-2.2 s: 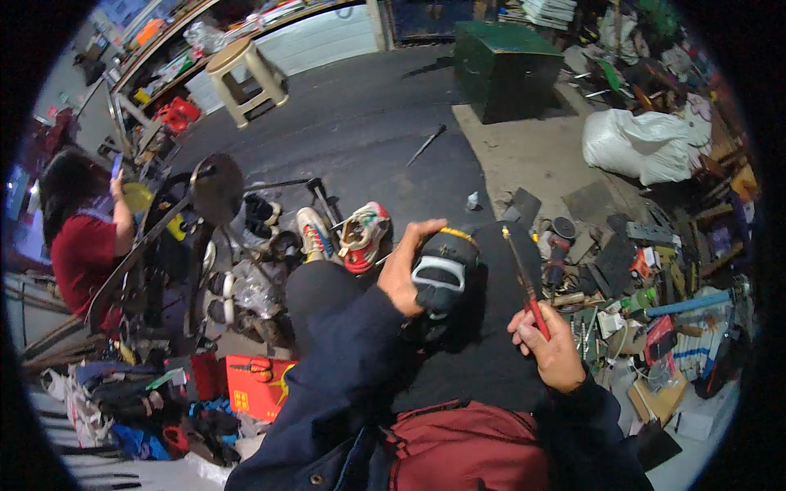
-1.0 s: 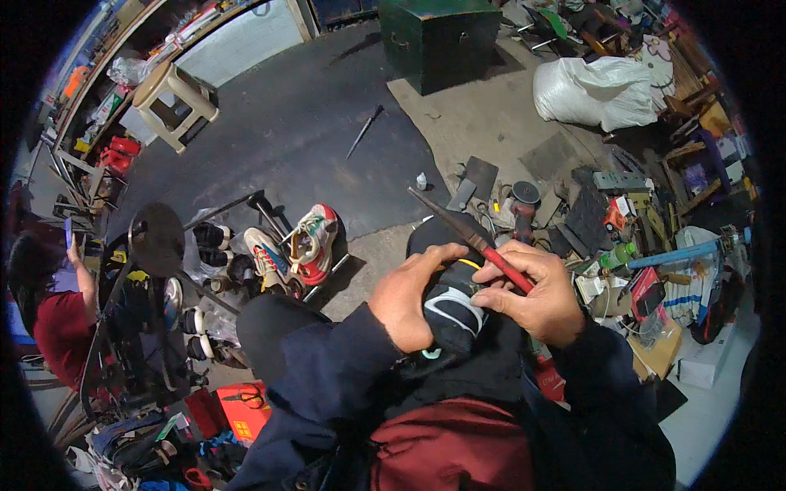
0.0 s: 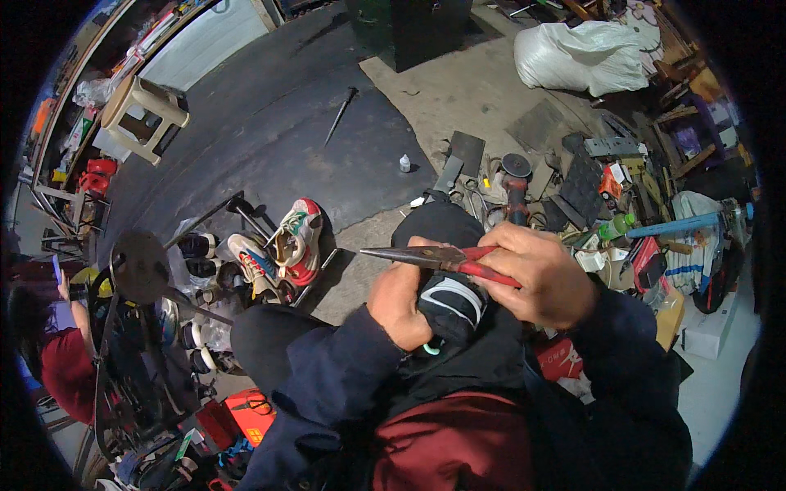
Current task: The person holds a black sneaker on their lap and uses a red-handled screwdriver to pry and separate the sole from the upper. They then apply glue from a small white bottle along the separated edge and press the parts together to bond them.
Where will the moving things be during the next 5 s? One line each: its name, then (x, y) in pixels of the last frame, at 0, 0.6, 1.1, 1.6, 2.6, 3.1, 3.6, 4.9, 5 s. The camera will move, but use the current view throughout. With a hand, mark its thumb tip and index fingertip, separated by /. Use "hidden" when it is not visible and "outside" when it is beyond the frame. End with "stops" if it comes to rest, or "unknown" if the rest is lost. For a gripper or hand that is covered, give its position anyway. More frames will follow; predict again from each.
red-handled long-nose pliers: (448, 259) (449, 240) (447, 251) (436, 242) (458, 218) (447, 246) (465, 246) (458, 249) (457, 248)
left hand: (453, 301)/(449, 256) (451, 298)/(435, 260) (451, 301)/(441, 251) (446, 297)/(432, 254) (453, 302)/(431, 261) (451, 301)/(434, 254) (450, 302)/(432, 260) (456, 309)/(442, 266) (454, 307)/(442, 265)
right hand: (481, 281)/(477, 264) (472, 272)/(471, 254) (477, 277)/(471, 262) (470, 271)/(465, 255) (463, 272)/(464, 263) (471, 282)/(470, 262) (478, 286)/(487, 278) (484, 287)/(489, 273) (485, 288)/(491, 274)

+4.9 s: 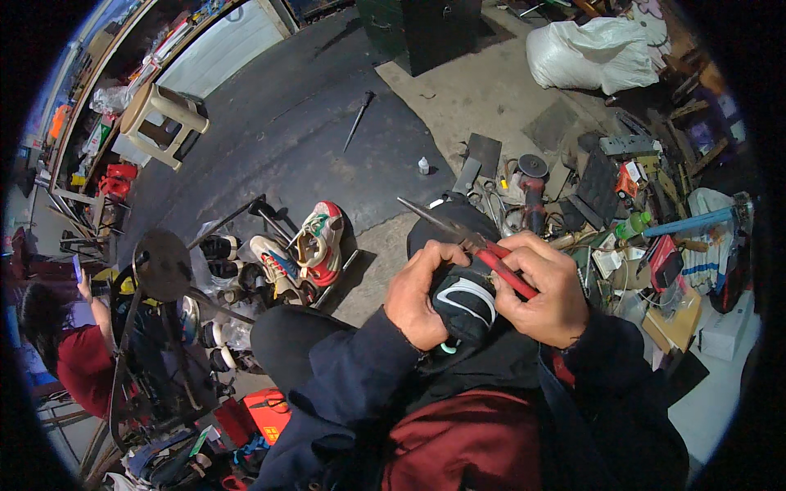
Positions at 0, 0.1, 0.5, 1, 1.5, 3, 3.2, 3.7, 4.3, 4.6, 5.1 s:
black sneaker with yellow sole edge: (464, 304) (464, 303) (466, 297) (478, 303) (484, 308) (457, 281) (467, 291) (479, 294) (457, 271) (467, 279) (458, 282)
red-handled long-nose pliers: (474, 245) (473, 245) (501, 228) (547, 320) (551, 331) (553, 345) (541, 340) (539, 321) (548, 382) (591, 304) (513, 205)
left hand: (472, 305)/(458, 263) (471, 303)/(458, 262) (469, 301)/(456, 259) (471, 305)/(466, 261) (460, 316)/(467, 265) (456, 286)/(444, 238) (467, 293)/(455, 244) (466, 302)/(466, 248) (462, 265)/(458, 222) (466, 282)/(458, 232) (462, 284)/(443, 236)
right hand: (499, 283)/(504, 269) (500, 284)/(506, 270) (513, 270)/(513, 266) (574, 358)/(562, 350) (583, 377)/(572, 350) (553, 376)/(554, 371) (549, 369)/(544, 360) (561, 358)/(563, 345) (580, 431)/(588, 422) (586, 341)/(583, 346) (518, 249)/(507, 251)

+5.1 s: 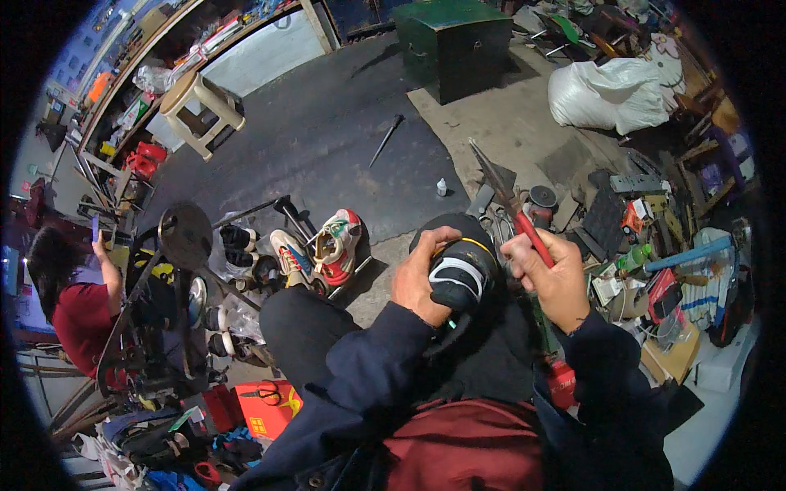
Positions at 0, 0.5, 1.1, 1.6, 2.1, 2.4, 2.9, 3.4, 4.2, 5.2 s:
black sneaker with yellow sole edge: (462, 277) (453, 278) (453, 273) (459, 263) (477, 308) (474, 313) (468, 298) (478, 298) (470, 309) (468, 308)
red-handled long-nose pliers: (513, 206) (513, 238) (504, 266) (497, 264) (501, 242) stops
left hand: (465, 280)/(452, 235) (456, 283)/(468, 246) (464, 280)/(456, 256) (468, 270)/(441, 252) (480, 315)/(478, 283) (479, 313)/(477, 287) (481, 296)/(469, 272) (460, 314)/(490, 290) (456, 307)/(473, 293) (459, 304)/(469, 294)
right hand: (516, 247)/(508, 251) (523, 259)/(504, 258) (498, 276)/(492, 287) (493, 277)/(501, 280) (501, 282)/(502, 277) (496, 292)/(501, 285) (497, 285)/(495, 274) (500, 288)/(501, 276) (498, 282)/(500, 271) (500, 274)/(501, 272)

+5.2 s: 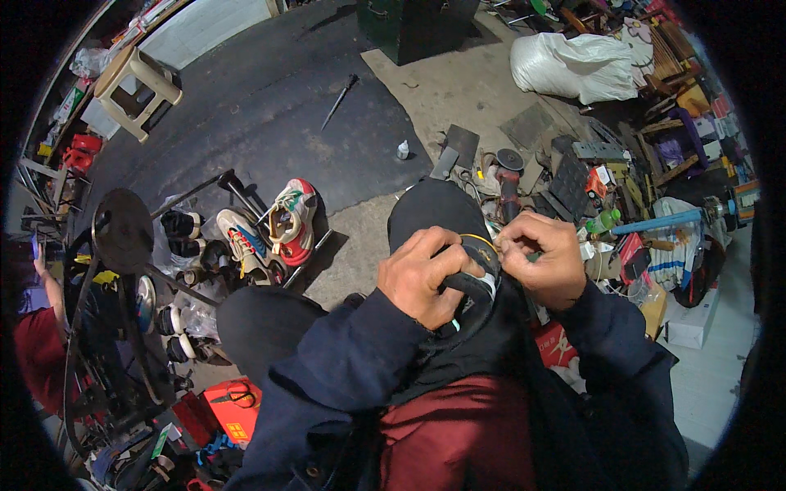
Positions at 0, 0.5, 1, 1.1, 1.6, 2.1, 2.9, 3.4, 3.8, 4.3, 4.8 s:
black sneaker with yellow sole edge: (472, 285) (473, 285) (473, 283) (474, 282) (471, 288) (477, 282) (472, 274) (468, 269) (481, 271) (469, 261) (470, 227)
left hand: (459, 280)/(474, 269) (456, 284)/(475, 270) (451, 290)/(473, 270) (451, 294)/(473, 274) (467, 302)/(479, 281) (474, 300)/(484, 278) (474, 284)/(473, 258) (466, 260)/(456, 231) (478, 282)/(495, 240) (458, 272)/(484, 252) (474, 234)/(483, 212)
right hand: (505, 245)/(504, 243) (490, 250)/(495, 246) (548, 217)/(542, 235) (569, 196)/(560, 218) (480, 253)/(485, 249) (494, 227)/(499, 227) (491, 257)/(476, 238) (480, 242)/(473, 234) (490, 213)/(474, 213) (407, 177)/(417, 157) (409, 162)/(410, 155)

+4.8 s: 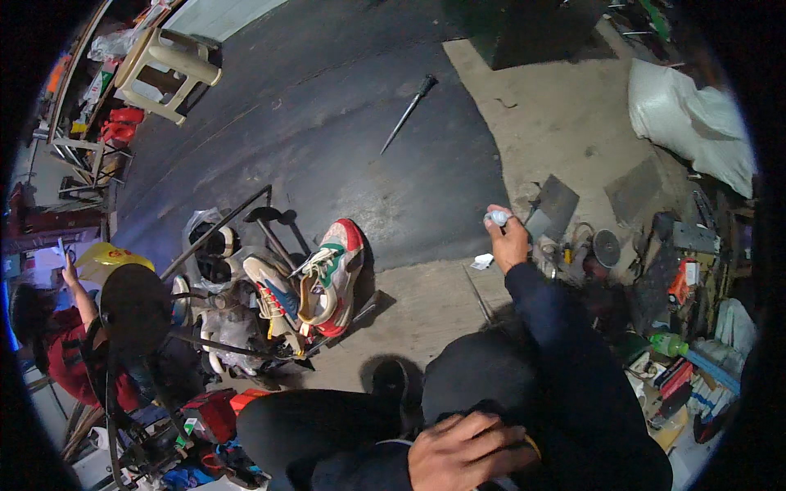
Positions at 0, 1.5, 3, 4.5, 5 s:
black sneaker with yellow sole edge: (501, 464) (474, 487) (475, 483) (476, 478) (476, 477)
small white glue bottle: (496, 218) outside outside outside outside
left hand: (500, 471)/(525, 454) (451, 481)/(477, 487) (453, 480)/(480, 484) (457, 471)/(478, 477) (458, 472)/(478, 476)
right hand: (487, 221)/(491, 208) outside outside outside outside

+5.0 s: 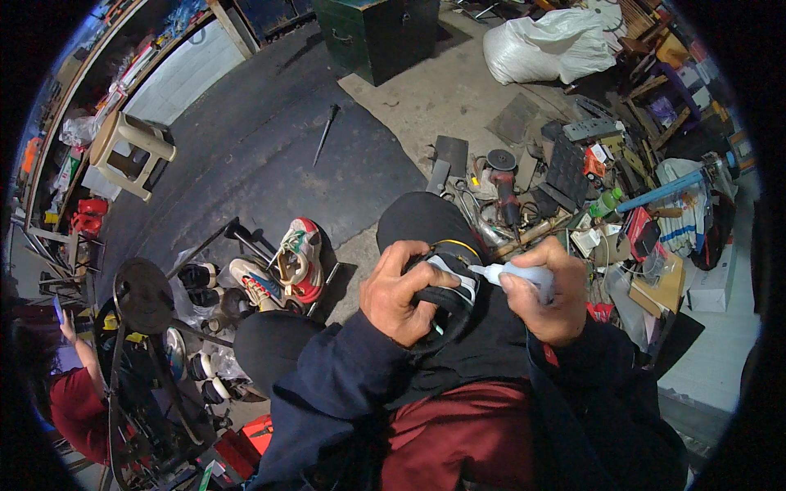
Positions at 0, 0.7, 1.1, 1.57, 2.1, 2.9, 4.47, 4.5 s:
black sneaker with yellow sole edge: (450, 285) (451, 286) (448, 284) (455, 285) (454, 285) (449, 281) (439, 287) (433, 287)
small white glue bottle: (519, 279) (509, 283) (493, 278) (507, 275) (511, 267) (502, 272) (485, 184) (477, 184)
left hand: (433, 290)/(448, 278) (429, 294)/(450, 278) (434, 294)/(451, 275) (439, 292)/(457, 278) (436, 288)/(454, 276) (434, 290)/(450, 273) (439, 290)/(433, 254) (435, 293)/(426, 255)
right hand: (503, 279)/(521, 264) (488, 286)/(505, 269) (475, 281)/(488, 263) (488, 275)/(503, 263) (498, 268)/(512, 256) (483, 273)/(499, 257) (481, 194)/(477, 190) (472, 191)/(471, 186)

